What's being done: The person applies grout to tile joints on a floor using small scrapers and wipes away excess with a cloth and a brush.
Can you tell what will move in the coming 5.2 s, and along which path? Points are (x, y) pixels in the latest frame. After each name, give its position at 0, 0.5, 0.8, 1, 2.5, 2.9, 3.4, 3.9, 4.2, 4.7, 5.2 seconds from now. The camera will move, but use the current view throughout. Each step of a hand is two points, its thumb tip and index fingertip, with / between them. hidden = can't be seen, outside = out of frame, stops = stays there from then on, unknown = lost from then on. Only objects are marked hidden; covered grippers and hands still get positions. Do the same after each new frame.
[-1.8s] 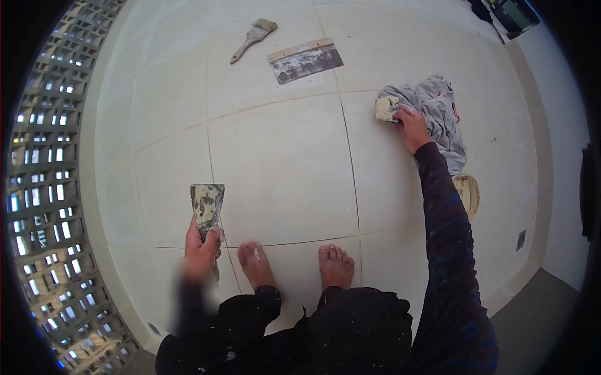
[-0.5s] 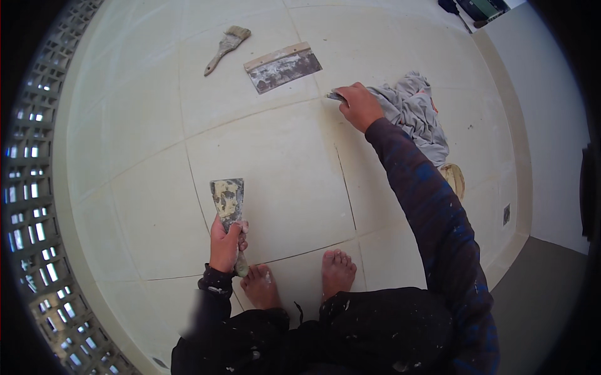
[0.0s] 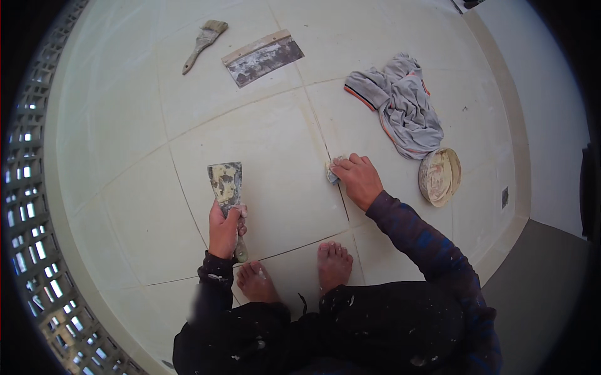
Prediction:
putty knife with green handle: (229, 201) (244, 206) (234, 205) (237, 203) (241, 208) (241, 208) (254, 211) (271, 199) (275, 200) (275, 205) (253, 208)
small grout-covered scraper blade: (334, 172) (335, 146) (336, 160) (346, 120) (342, 184) (331, 155) (338, 143) (321, 187) (313, 202) (308, 207) (287, 206)
left hand: (238, 207)/(237, 197) (253, 214)/(252, 199) (243, 216)/(242, 200) (246, 212)/(245, 197) (250, 217)/(250, 203) (250, 217)/(250, 203) (261, 222)/(260, 206) (287, 204)/(280, 195) (297, 209)/(285, 199) (301, 215)/(285, 204) (279, 215)/(263, 207)
right hand: (342, 176)/(335, 169) (344, 158)/(337, 145) (340, 170)/(338, 161) (356, 126)/(351, 117) (354, 193)/(345, 182) (337, 156)/(332, 146) (343, 156)/(339, 150) (326, 191)/(319, 184) (317, 210)/(313, 205) (322, 213)/(320, 198) (338, 183)/(333, 179)

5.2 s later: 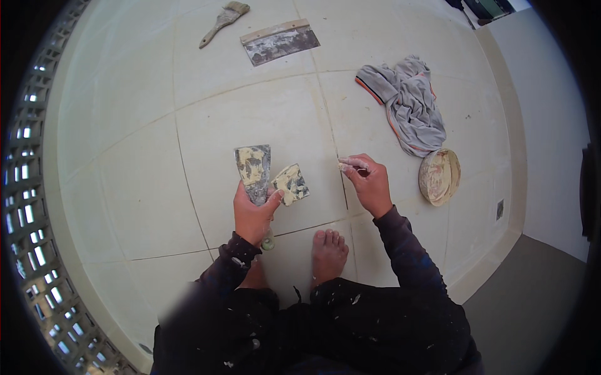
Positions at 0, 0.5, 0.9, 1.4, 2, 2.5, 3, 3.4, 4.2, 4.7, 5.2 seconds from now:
putty knife with green handle: (255, 184) (247, 188) (251, 186) (253, 186) (254, 185) (253, 184) (254, 184) (253, 185) (258, 184) (294, 187) (306, 207)
small grout-covered scraper blade: (290, 185) (281, 187) (285, 186) (287, 186) (288, 187) (289, 186) (290, 187) (289, 187) (291, 189) (326, 202) (361, 181)
left hand: (282, 193)/(265, 184) (273, 195)/(258, 188) (276, 193)/(261, 186) (278, 193)/(263, 186) (279, 194)/(264, 185) (278, 193)/(263, 184) (279, 194)/(264, 184) (279, 194)/(264, 186) (279, 195)/(267, 183) (311, 204)/(300, 189) (301, 210)/(307, 207)
right hand: (343, 169)/(338, 164) (341, 138)/(336, 134) (342, 131)/(336, 126) (348, 173)/(344, 164) (356, 187)/(351, 180) (347, 189)/(344, 180) (351, 182)/(349, 176) (345, 195)/(345, 189) (426, 204)/(427, 205) (346, 210)/(337, 197) (368, 190)/(363, 175)

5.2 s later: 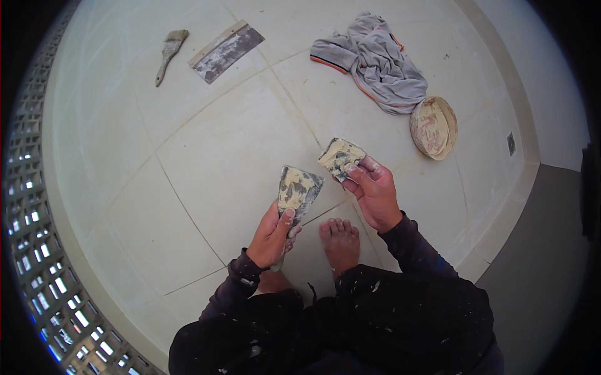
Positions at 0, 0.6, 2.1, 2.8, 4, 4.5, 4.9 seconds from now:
putty knife with green handle: (294, 202) (291, 191) (298, 193) (248, 206) (246, 200) (245, 201) (232, 210)
small grout-covered scraper blade: (342, 159) (318, 188) (316, 179) (357, 150) (308, 130) (343, 193) (334, 163)
left hand: (288, 208)/(296, 202) (289, 196)/(296, 192) (276, 213)/(284, 182) (243, 222)/(235, 195) (247, 217)/(238, 193) (245, 214)/(237, 191) (235, 224)/(224, 203)
right hand: (351, 167)/(342, 153) (316, 199)/(310, 189) (328, 183)/(316, 169) (365, 155)/(359, 143) (320, 138)/(309, 130) (355, 201)/(346, 190) (349, 162)/(334, 160)

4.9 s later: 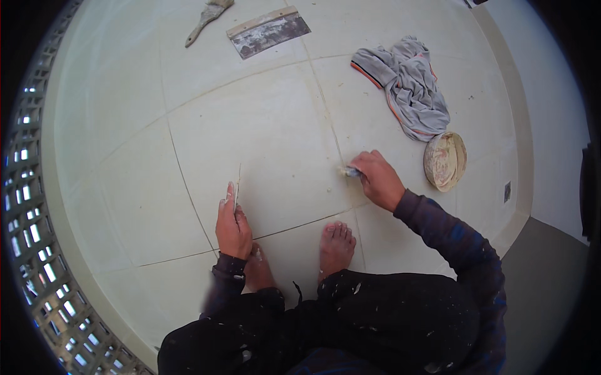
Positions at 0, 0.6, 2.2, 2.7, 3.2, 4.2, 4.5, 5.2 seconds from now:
putty knife with green handle: (238, 194) (238, 185) (321, 169) (248, 168) (248, 186) (290, 190) (291, 188) (253, 188)
small grout-covered scraper blade: (350, 172) (347, 183) (329, 59) (355, 198) (351, 199) (339, 205) (335, 206) (326, 201)
left hand: (237, 209)/(230, 185) (237, 199)/(230, 176) (304, 169)/(313, 157) (259, 176)/(255, 169) (261, 186)/(254, 194) (312, 203)/(313, 192) (320, 203)/(318, 190) (274, 181)/(285, 193)
right hand: (365, 174)/(352, 169) (360, 187)/(351, 177) (344, 69)/(334, 57) (364, 207)/(355, 195) (358, 208)/(351, 197) (352, 211)/(337, 196) (345, 216)/(333, 195) (334, 210)/(328, 192)

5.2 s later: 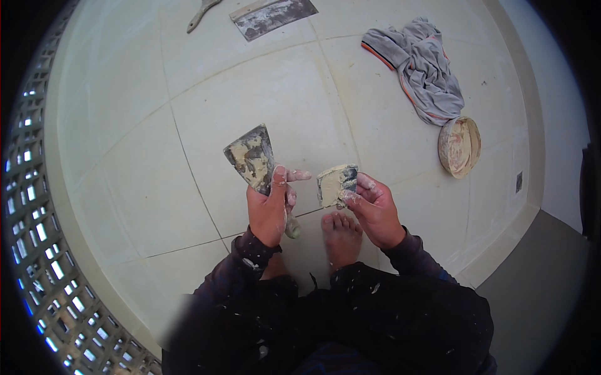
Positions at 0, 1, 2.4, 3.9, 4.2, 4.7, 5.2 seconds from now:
putty knife with green handle: (260, 173) (289, 172) (286, 180) (165, 290) (161, 289) stops
small grout-covered scraper blade: (337, 186) (340, 192) (461, 143) (288, 226) (355, 211) (292, 244) (351, 211)
left hand: (282, 166)/(293, 177) (323, 188)/(310, 177) (303, 184)/(301, 180) (167, 279)/(166, 270) (165, 278)/(162, 267) (161, 281)/(158, 271) (166, 277)/(164, 267)
right hand: (346, 195)/(338, 176) (348, 203)/(342, 184) (466, 149)/(464, 137) (304, 228)/(291, 229) (368, 217)/(354, 212) (302, 253)/(294, 242) (354, 222)/(352, 211)

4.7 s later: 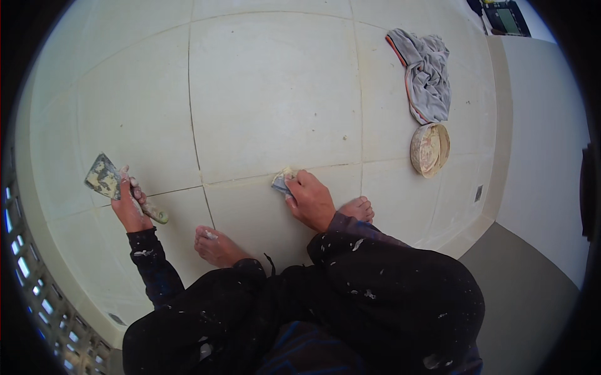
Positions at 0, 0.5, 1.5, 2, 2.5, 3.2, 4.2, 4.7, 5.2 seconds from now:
putty knife with green handle: (115, 185) (121, 181) (124, 178) (129, 192) (127, 185) (133, 188) (132, 191) (132, 204) (148, 243)
small grout-covered scraper blade: (284, 182) (349, 170) (241, 174) (221, 101) (225, 58) (222, 35) (231, 185) (237, 144) (208, 131)
left hand: (124, 176)/(125, 166) (132, 171)/(134, 163) (135, 165)/(138, 158) (138, 180)/(141, 174) (137, 172)/(141, 166) (143, 175)/(146, 170) (138, 178)/(142, 175) (138, 192)/(138, 188) (152, 238)/(149, 236)
right hand: (290, 196)/(287, 179) (348, 183)/(350, 168) (249, 180)/(243, 171) (230, 113)/(225, 106) (237, 60)/(229, 53) (232, 39)/(228, 34) (246, 187)/(231, 180) (250, 143)/(237, 137) (223, 130)/(208, 127)

